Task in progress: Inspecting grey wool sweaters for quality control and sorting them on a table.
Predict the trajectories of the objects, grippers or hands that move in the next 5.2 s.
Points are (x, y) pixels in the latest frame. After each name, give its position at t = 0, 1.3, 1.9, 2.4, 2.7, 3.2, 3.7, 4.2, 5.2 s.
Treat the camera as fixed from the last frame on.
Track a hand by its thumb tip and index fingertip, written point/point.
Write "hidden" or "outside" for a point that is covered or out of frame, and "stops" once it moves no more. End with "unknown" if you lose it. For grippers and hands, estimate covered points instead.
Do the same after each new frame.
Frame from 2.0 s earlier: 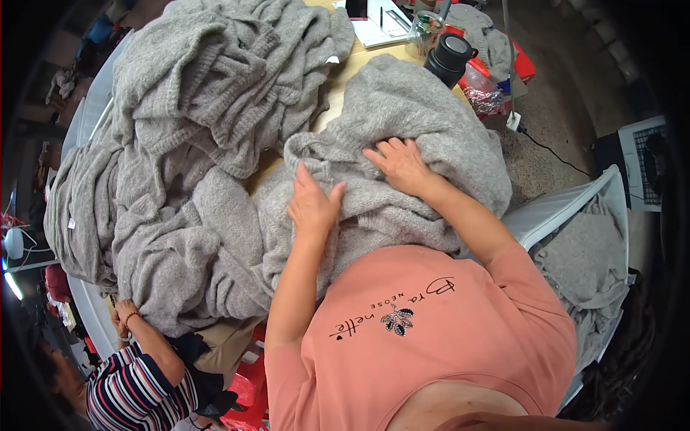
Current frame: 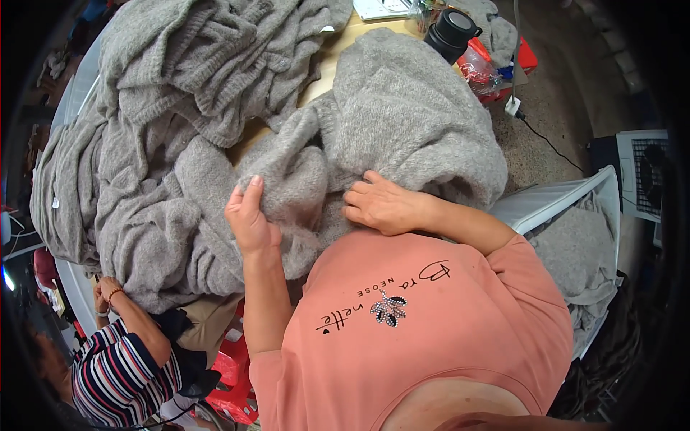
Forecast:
grey wool cardigan with sparkly buttons: (356, 156) (346, 148) (348, 146) (347, 147) (348, 146) (349, 143) (349, 141) (350, 142) (357, 143)
left hand: (257, 179)/(259, 172) (321, 212)/(318, 204) (297, 219)/(306, 198) (304, 199)/(307, 187) (309, 187)/(312, 184) (325, 200)/(324, 196) (322, 203)/(327, 201) (314, 202)/(315, 201) (257, 187)/(261, 180)
right hand: (367, 220)/(354, 213) (340, 211)/(331, 208) (338, 201)/(324, 193) (352, 160)/(340, 154) (373, 145)/(359, 136) (332, 189)/(333, 189) (328, 187)/(333, 187) (337, 195)/(337, 196) (375, 191)/(367, 174)

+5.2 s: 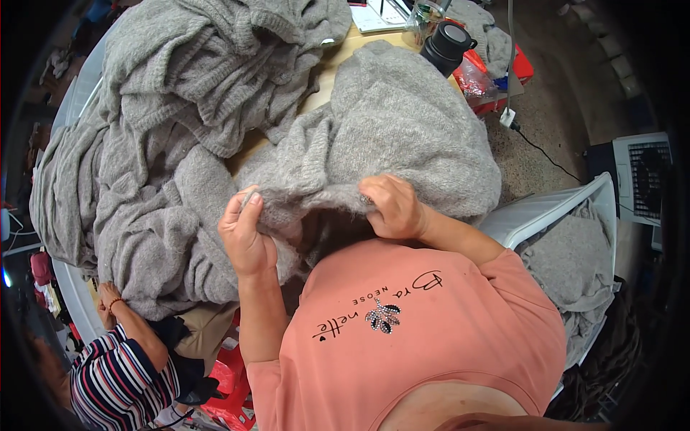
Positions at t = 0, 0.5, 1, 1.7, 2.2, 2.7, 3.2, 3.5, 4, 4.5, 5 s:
grey wool cardigan with sparkly buttons: (354, 156) (345, 158) (347, 158) (345, 154) (344, 156) (344, 157) (347, 158) (346, 155) (347, 142) (345, 151) (348, 149)
left hand: (256, 197)/(260, 190) (275, 206)/(274, 202) (318, 211)/(321, 203) (309, 209)/(311, 199) (306, 214)/(307, 208) (307, 216)/(308, 210) (314, 220)/(319, 217) (307, 218)/(305, 210) (311, 210)/(312, 208) (315, 217)/(315, 218) (261, 201)/(266, 197)
right hand: (371, 202)/(363, 186) (374, 197)/(361, 193) (340, 214)/(333, 210) (335, 206)/(325, 200) (339, 210)/(330, 203) (341, 215)/(328, 207) (341, 217)/(331, 210) (336, 213)/(327, 204) (351, 190)/(335, 175) (327, 203)/(332, 195) (370, 176)/(362, 160)

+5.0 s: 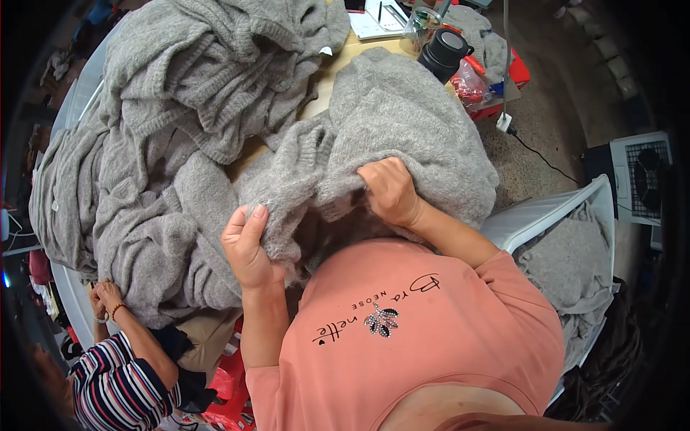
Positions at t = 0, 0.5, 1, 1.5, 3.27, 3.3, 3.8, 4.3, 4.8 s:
left hand: (262, 208)/(267, 204) (255, 212)/(260, 204) (326, 219)/(331, 219) (320, 223)/(318, 212) (285, 214)/(288, 203) (289, 214)/(290, 204) (325, 223)/(326, 219) (257, 199)/(263, 190) (282, 202)/(300, 201)
right hand: (369, 182)/(361, 167) (390, 189)/(374, 168) (347, 239)/(343, 234) (340, 215)/(332, 214) (372, 164)/(369, 153) (370, 165)/(365, 152) (334, 215)/(333, 212) (368, 214)/(361, 194) (367, 200)/(365, 164)

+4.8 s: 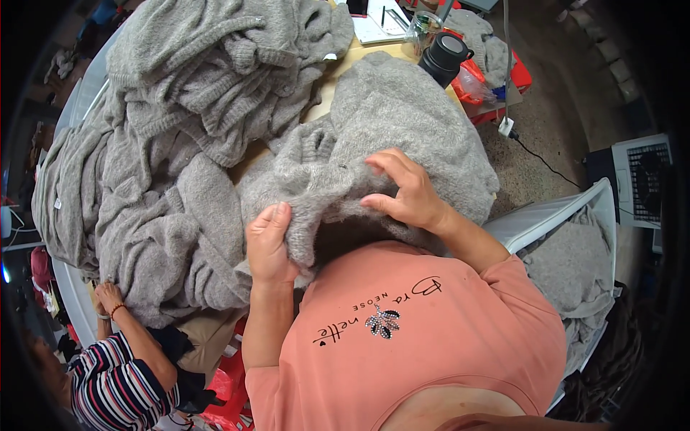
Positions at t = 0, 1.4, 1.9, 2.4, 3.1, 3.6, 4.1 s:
left hand: (282, 203)/(300, 202) (332, 229)/(329, 224) (288, 206)/(294, 200) (259, 205)/(262, 194) (270, 207)/(274, 198) (327, 222)/(332, 219) (321, 221)/(320, 210)
right hand: (366, 203)/(365, 167) (339, 222)/(337, 221) (362, 232)/(367, 206) (379, 217)/(370, 190) (394, 202)/(380, 185) (347, 233)/(342, 227) (343, 218)/(337, 215)

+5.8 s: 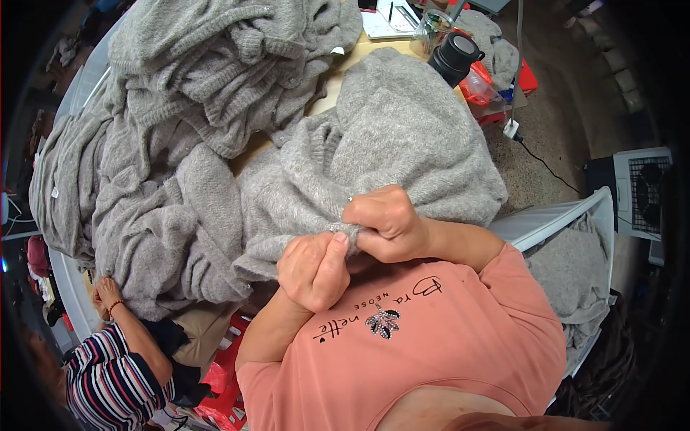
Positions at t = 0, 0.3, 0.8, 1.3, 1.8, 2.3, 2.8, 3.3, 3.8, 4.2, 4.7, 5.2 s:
grey wool cardigan with sparkly buttons: (356, 172) (357, 168) (354, 164) (350, 157) (352, 173) (364, 172) (440, 219) (552, 293) (598, 343) (556, 273) (531, 283) (551, 278)
left hand: (334, 239)/(341, 232) (335, 241)/(342, 236) (327, 217)/(327, 210) (304, 202)/(308, 207) (327, 258)/(327, 257) (343, 204)/(344, 166) (346, 300)/(355, 278) (411, 240)/(433, 212) (586, 332)/(601, 327) (509, 235)/(515, 220) (439, 249)/(436, 243) (430, 247)/(433, 234)
right hand: (362, 229)/(352, 225) (357, 226)/(341, 220) (375, 198)/(367, 188) (367, 184)/(349, 169) (364, 230)/(361, 223) (432, 176)/(431, 162) (333, 246)/(352, 190) (429, 305)/(451, 267) (527, 306)/(539, 300) (532, 302)/(539, 304) (461, 267)/(464, 267) (470, 279)/(470, 280)

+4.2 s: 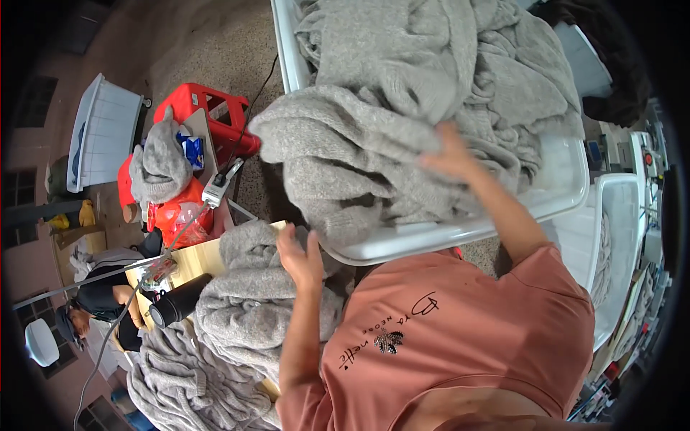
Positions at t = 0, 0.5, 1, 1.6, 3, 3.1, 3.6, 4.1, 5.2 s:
grey wool cardigan with sparkly buttons: (361, 156) (414, 100) (400, 85) (318, 226) stops
grey wool cardigan: (248, 310) (248, 310) (248, 310) (244, 427) outside outside (267, 409) (267, 405) (259, 401)
left hand: (311, 233)/(293, 226) (327, 312)/(323, 311) (323, 325)/(309, 327) outside outside outside (287, 421)/(279, 422) (283, 402)/(281, 406) (282, 403)/(278, 403)
right hand: (421, 158)/(432, 128) (390, 191)/(392, 183) (401, 193)/(403, 189) (298, 331)/(270, 326) (302, 390)/(296, 390) (291, 379)/(285, 377) (223, 357)/(205, 361) (269, 378)/(255, 369) (252, 366)/(248, 367)

